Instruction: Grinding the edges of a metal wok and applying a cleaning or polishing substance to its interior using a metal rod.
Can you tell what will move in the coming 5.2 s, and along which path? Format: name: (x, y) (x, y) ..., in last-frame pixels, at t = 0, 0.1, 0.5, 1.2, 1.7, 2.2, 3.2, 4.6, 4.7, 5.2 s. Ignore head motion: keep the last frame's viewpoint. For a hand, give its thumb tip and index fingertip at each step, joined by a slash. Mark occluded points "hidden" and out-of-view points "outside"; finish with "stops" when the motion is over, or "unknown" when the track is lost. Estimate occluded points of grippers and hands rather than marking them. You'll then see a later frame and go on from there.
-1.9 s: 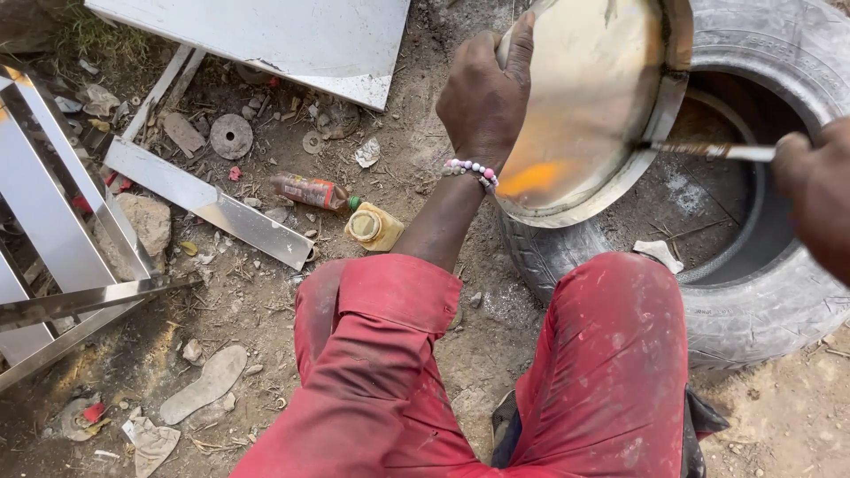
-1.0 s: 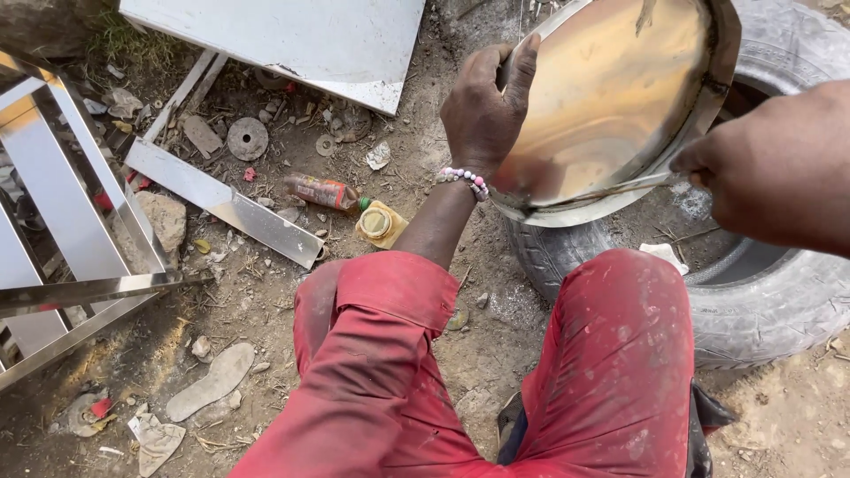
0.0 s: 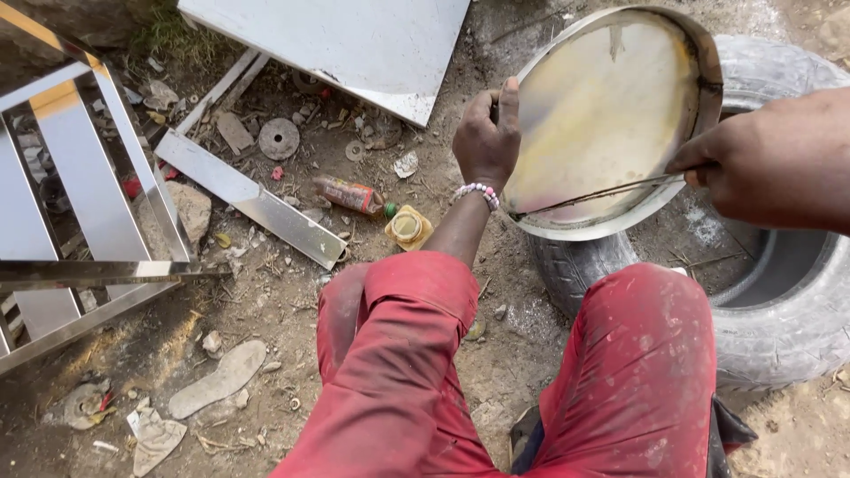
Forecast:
round shiny metal wok pan: (611, 122) (605, 126) (605, 127) (614, 135) (615, 133) (616, 134) (582, 143) (567, 148) stops
long thin metal rod with swab tip: (608, 193) (609, 201) (607, 200) (599, 192) (643, 211) (720, 184) (667, 165) (578, 96) (573, 99) (577, 93)
left hand: (511, 85)/(510, 112) (505, 88)/(505, 114) (502, 90)/(504, 116) (502, 92)/(505, 122) (508, 87)/(509, 117) (510, 84)/(512, 113) (465, 112)/(488, 147) (458, 122)/(473, 148) stops
right hand: (698, 172)/(673, 168) (701, 181)/(684, 179) (694, 178)/(678, 176) (676, 173)/(668, 169) (736, 189)/(715, 177) (821, 140)/(783, 149) (780, 164)/(752, 152) (658, 132)/(634, 116) (644, 134)/(629, 118) (652, 107)/(628, 87)

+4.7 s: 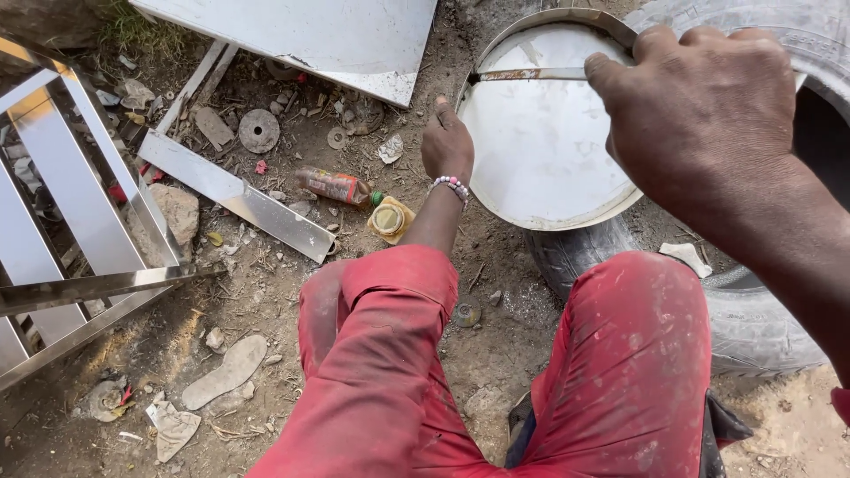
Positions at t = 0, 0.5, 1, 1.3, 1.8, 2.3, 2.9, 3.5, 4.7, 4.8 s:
long thin metal rod with swab tip: (551, 73) (557, 64) (689, 22) (644, 43) (713, 89) (708, 120) (736, 120) (734, 109) (729, 117) (737, 116)
left hand: (439, 101)/(461, 129) (442, 102)/(462, 124) (444, 100)/(468, 127) (445, 99)/(468, 125) (447, 94)/(470, 126) (451, 92)/(468, 123) (449, 93)/(464, 126) (446, 91)/(462, 123) (453, 86)/(469, 122) (452, 85)/(469, 122)
right hand: (632, 110)/(615, 90) (643, 75)/(616, 52) (782, 37)/(762, 25) (719, 77)/(717, 59) (776, 138)/(774, 127) (764, 177)/(763, 156) (807, 187)/(810, 163) (811, 176)/(812, 151) (791, 167)/(784, 146) (801, 166)/(795, 149)

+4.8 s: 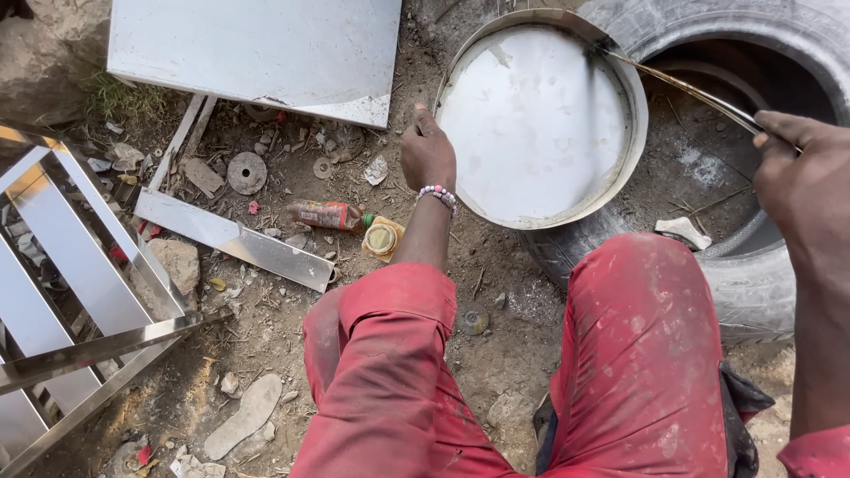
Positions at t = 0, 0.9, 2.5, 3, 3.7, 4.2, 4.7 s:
round shiny metal wok pan: (541, 119) (543, 116) (571, 108) (572, 112) (572, 110) (575, 100) (568, 101)
long thin metal rod with swab tip: (693, 92) (685, 94) (632, 180) (573, 172) (617, 182) (658, 164) (581, 141)
left hand: (417, 105)/(441, 137) (448, 86)/(441, 132) (463, 79)/(450, 114) (456, 86)/(444, 120) (463, 77)/(456, 112) (473, 71)/(459, 109) (461, 74)/(458, 105)
right hand: (764, 131)/(755, 114) (751, 138)/(745, 124) (728, 164)/(690, 153) (674, 148)/(630, 138) (726, 159)/(681, 152) (775, 146)/(758, 155) (672, 111)/(648, 116)

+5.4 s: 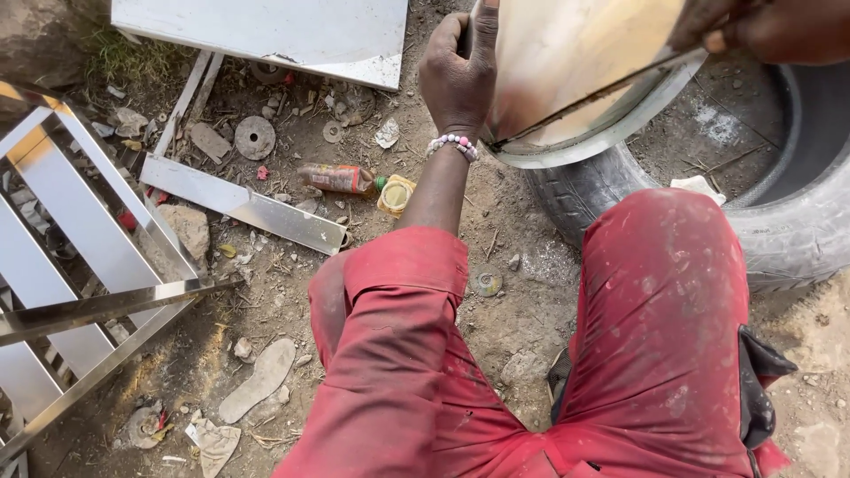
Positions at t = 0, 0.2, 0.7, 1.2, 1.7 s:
long thin metal rod with swab tip: (604, 93) (649, 118) (676, 122) (612, 97) (624, 112)
right hand: (706, 49)/(679, 54) (746, 78)/(719, 68) (778, 93)/(733, 95) (726, 60)/(698, 48) (743, 75)/(709, 66)

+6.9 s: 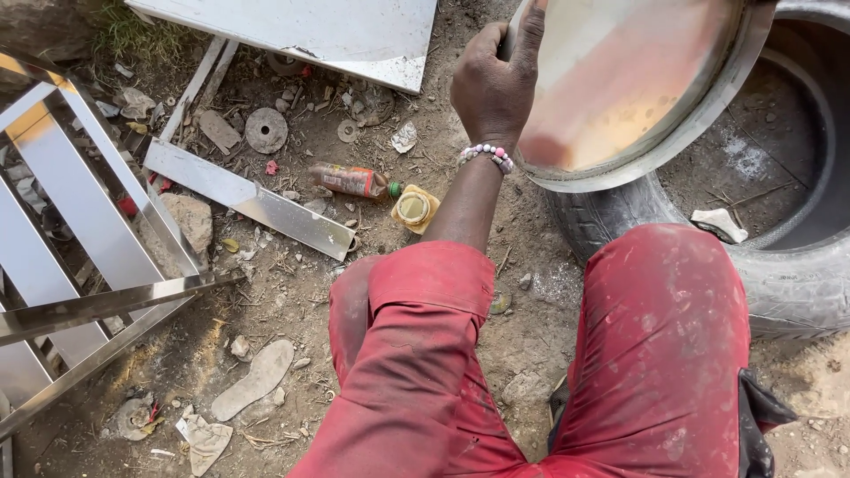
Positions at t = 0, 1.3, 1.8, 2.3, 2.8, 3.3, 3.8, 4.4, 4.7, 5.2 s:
round shiny metal wok pan: (640, 69) (643, 58) (640, 55) (663, 57) (669, 53) (662, 58) (669, 60) stops
long thin metal rod with swab tip: hidden hidden hidden (707, 145) (810, 78) (692, 148) (711, 145) (691, 150) (667, 137) (688, 151)
left hand: (538, 17)/(513, 66) (548, 15)/(528, 57) (546, 9)/(528, 54) (553, 11)/(534, 53) (561, 1)/(531, 56) (552, 4)/(529, 55) (553, 9)/(530, 57) (547, 10)/(528, 56) (547, 8)/(532, 47) (551, 10)/(530, 57)

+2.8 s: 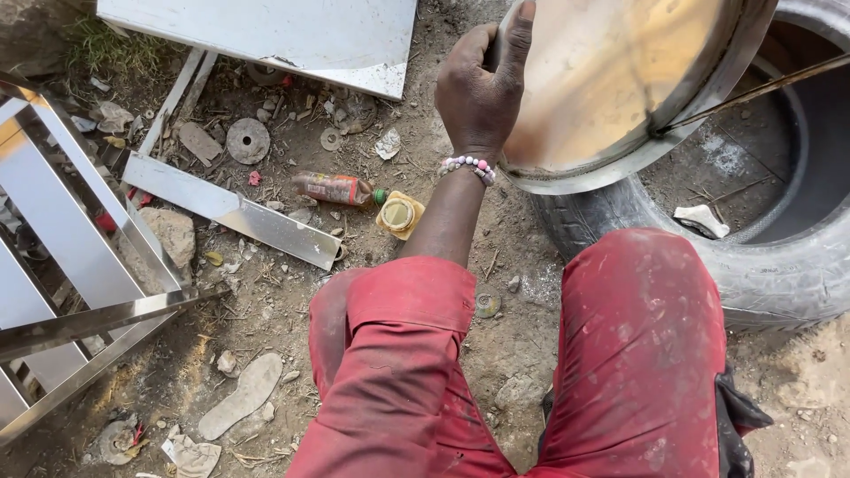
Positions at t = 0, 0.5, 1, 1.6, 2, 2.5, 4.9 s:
round shiny metal wok pan: (635, 69) (629, 73) (636, 76) (637, 72) (641, 71) (640, 72) (554, 85)
long thin metal rod with swab tip: (777, 84) (667, 154) (687, 150) (668, 155) (642, 145) (665, 156) hidden
left hand: (528, 21)/(504, 72) (520, 24)/(502, 72) (522, 28)/(503, 73) (516, 29)/(501, 72) (515, 28)/(504, 64) (519, 29)/(503, 73) (422, 55)/(447, 95)
right hand: (806, 112)/(782, 100) (752, 124)/(735, 125) (790, 123)/(767, 118) (774, 132)/(751, 123) (751, 121)/(727, 109) (774, 138)/(749, 127) (751, 9)/(735, 25)

